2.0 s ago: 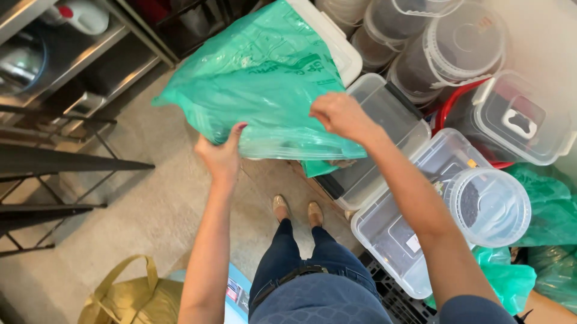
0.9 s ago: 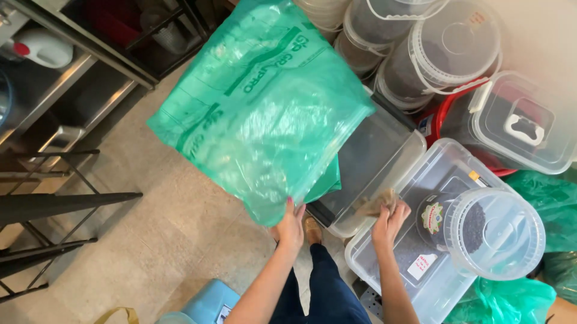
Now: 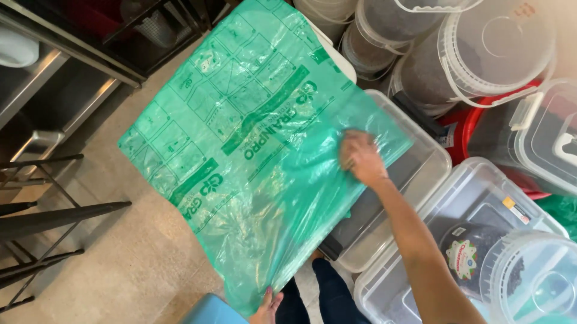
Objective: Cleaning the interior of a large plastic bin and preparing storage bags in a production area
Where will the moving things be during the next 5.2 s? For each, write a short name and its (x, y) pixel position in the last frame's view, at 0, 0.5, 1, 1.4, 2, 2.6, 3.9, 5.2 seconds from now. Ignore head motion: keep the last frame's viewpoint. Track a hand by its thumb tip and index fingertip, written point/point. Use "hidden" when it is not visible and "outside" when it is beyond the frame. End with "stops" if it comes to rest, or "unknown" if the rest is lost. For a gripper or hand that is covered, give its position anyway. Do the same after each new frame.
green plastic bag: (261, 148) (264, 155) (266, 160) (273, 148) (271, 158) (264, 193) hidden hidden
brown cleaning cloth: (353, 147) (312, 176) (384, 119) (322, 195) (346, 246) outside outside outside
right hand: (352, 166)/(344, 164) (313, 194)/(293, 191) (386, 128)/(379, 115) (333, 209)/(312, 209) (347, 253)/(345, 255) outside outside outside

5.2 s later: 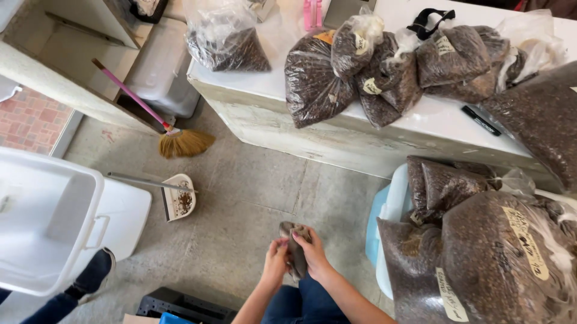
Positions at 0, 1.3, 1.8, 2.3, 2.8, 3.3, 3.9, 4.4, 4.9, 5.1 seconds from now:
brown cleaning cloth: (295, 248) (216, 201) (219, 194) (209, 174) (188, 166) (186, 168) (198, 205) (179, 229) (262, 222) (306, 217)
long-handled white dustpan: (179, 197) (179, 189) (206, 146) (207, 111) (220, 115) (217, 121) stops
large white plastic bin: (38, 221) (38, 221) (38, 221) (38, 221) (38, 221) (38, 221) (64, 169) (107, 195) (178, 203) (221, 203)
left hand: (286, 245)/(288, 241) (146, 172)/(145, 171) (153, 146)/(157, 144) (168, 104)/(169, 106) (175, 85)/(176, 87) (134, 123)/(108, 116) (116, 199)/(105, 194) (181, 193)/(173, 190) (243, 204)/(245, 195) (203, 221)/(197, 210)
right hand: (293, 234)/(296, 230) (221, 190)/(231, 189) (225, 185)/(232, 185) (217, 165)/(225, 166) (197, 159)/(203, 160) (194, 160)/(201, 160) (205, 194)/(211, 196) (166, 225)/(181, 222) (253, 223)/(261, 221) (294, 218)/(305, 217)

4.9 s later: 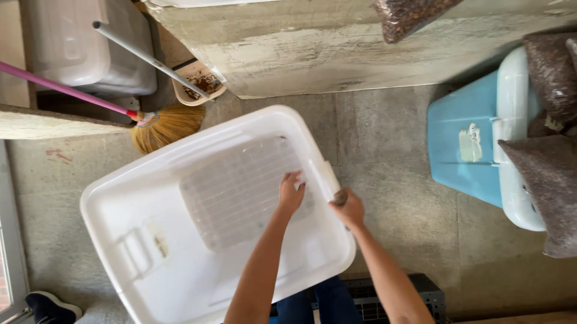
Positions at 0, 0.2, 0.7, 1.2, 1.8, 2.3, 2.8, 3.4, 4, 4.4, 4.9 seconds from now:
brown cleaning cloth: (340, 197) (396, 171) (414, 206) (310, 198) (229, 159) (234, 145) (256, 179) (265, 211) (414, 212) (268, 243) (455, 186)
large white plastic bin: (221, 216) (273, 192) (318, 171) (330, 158) (327, 154) (318, 152) (315, 147) (322, 153) (326, 155) (326, 157) (318, 155)
left hand: (303, 183)/(300, 171) (263, 224)/(251, 215) (226, 219)/(215, 229) (210, 192)/(214, 198) (220, 193)/(219, 193) (224, 193)/(216, 190) (225, 198)/(214, 195) (224, 203)/(211, 201) (224, 190)/(212, 192) (222, 189)/(210, 192) (229, 195)/(201, 189)
right hand: (329, 203)/(338, 196) (381, 178)/(392, 170) (437, 185)/(419, 185) (322, 179)/(307, 179) (225, 165)/(229, 152) (236, 141)/(238, 142) (255, 166)/(258, 174) (259, 204)/(265, 204) (382, 215)/(392, 225) (262, 256)/(263, 250) (447, 190)/(471, 178)

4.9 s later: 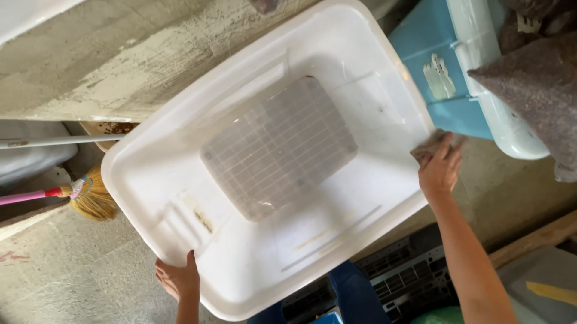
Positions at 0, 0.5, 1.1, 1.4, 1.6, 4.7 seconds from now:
brown cleaning cloth: (435, 148) (417, 135) (322, 37) (176, 115) (118, 149) (331, 172)
large white plastic bin: (275, 162) (281, 173) (291, 173) (297, 171) (284, 172) (289, 165)
left hand: (191, 252)/(156, 260) (185, 253)/(150, 255) (187, 257)/(152, 256) (192, 255)/(159, 254) (183, 256)/(155, 251) (175, 255)/(148, 260)
right hand: (427, 153)/(449, 133) (412, 132)/(436, 118) (299, 45)/(304, 37) (155, 131)/(148, 120) (105, 186)/(90, 175) (336, 168)/(332, 165)

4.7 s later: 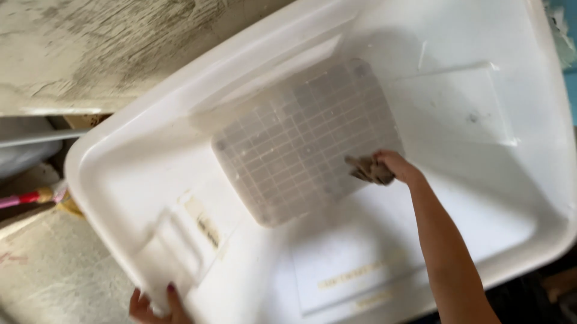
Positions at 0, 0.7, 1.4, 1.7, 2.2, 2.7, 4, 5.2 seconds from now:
brown cleaning cloth: (371, 168) (309, 209) (232, 210) (248, 221) (270, 227) (278, 319) (265, 265) (357, 187)
large white plastic bin: (320, 162) (323, 172) (323, 172) (323, 172) (323, 172) (325, 171) (329, 178) hidden
left hand: (173, 285)/(138, 292) (292, 198)/(281, 184) (165, 219)/(166, 207) (215, 251)/(207, 234) (185, 250)/(163, 233) (152, 236)/(130, 229) (218, 320)/(205, 323) unknown
right hand: (377, 163)/(372, 159) (322, 190)/(308, 197) (302, 198)/(314, 205) (302, 194)/(303, 199) (272, 233)/(277, 206) outside (266, 279)/(270, 276) (354, 194)/(356, 189)

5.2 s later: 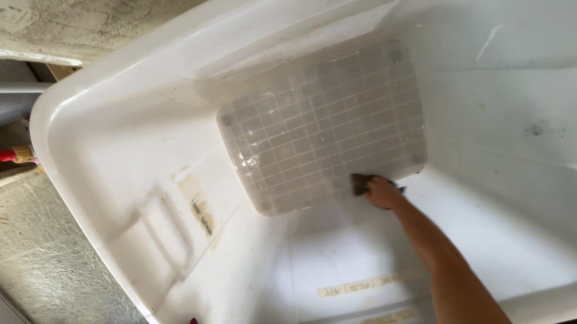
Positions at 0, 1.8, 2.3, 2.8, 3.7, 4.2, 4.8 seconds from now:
brown cleaning cloth: (368, 185) (279, 156) (226, 108) (154, 128) outside outside outside
large white plastic bin: hidden hidden hidden (278, 119) (271, 237) (314, 176) (426, 198)
right hand: (363, 193)/(366, 187) (283, 149)/(269, 154) (214, 118)/(210, 98) (141, 136)/(141, 120) outside (124, 298)/(137, 249) outside

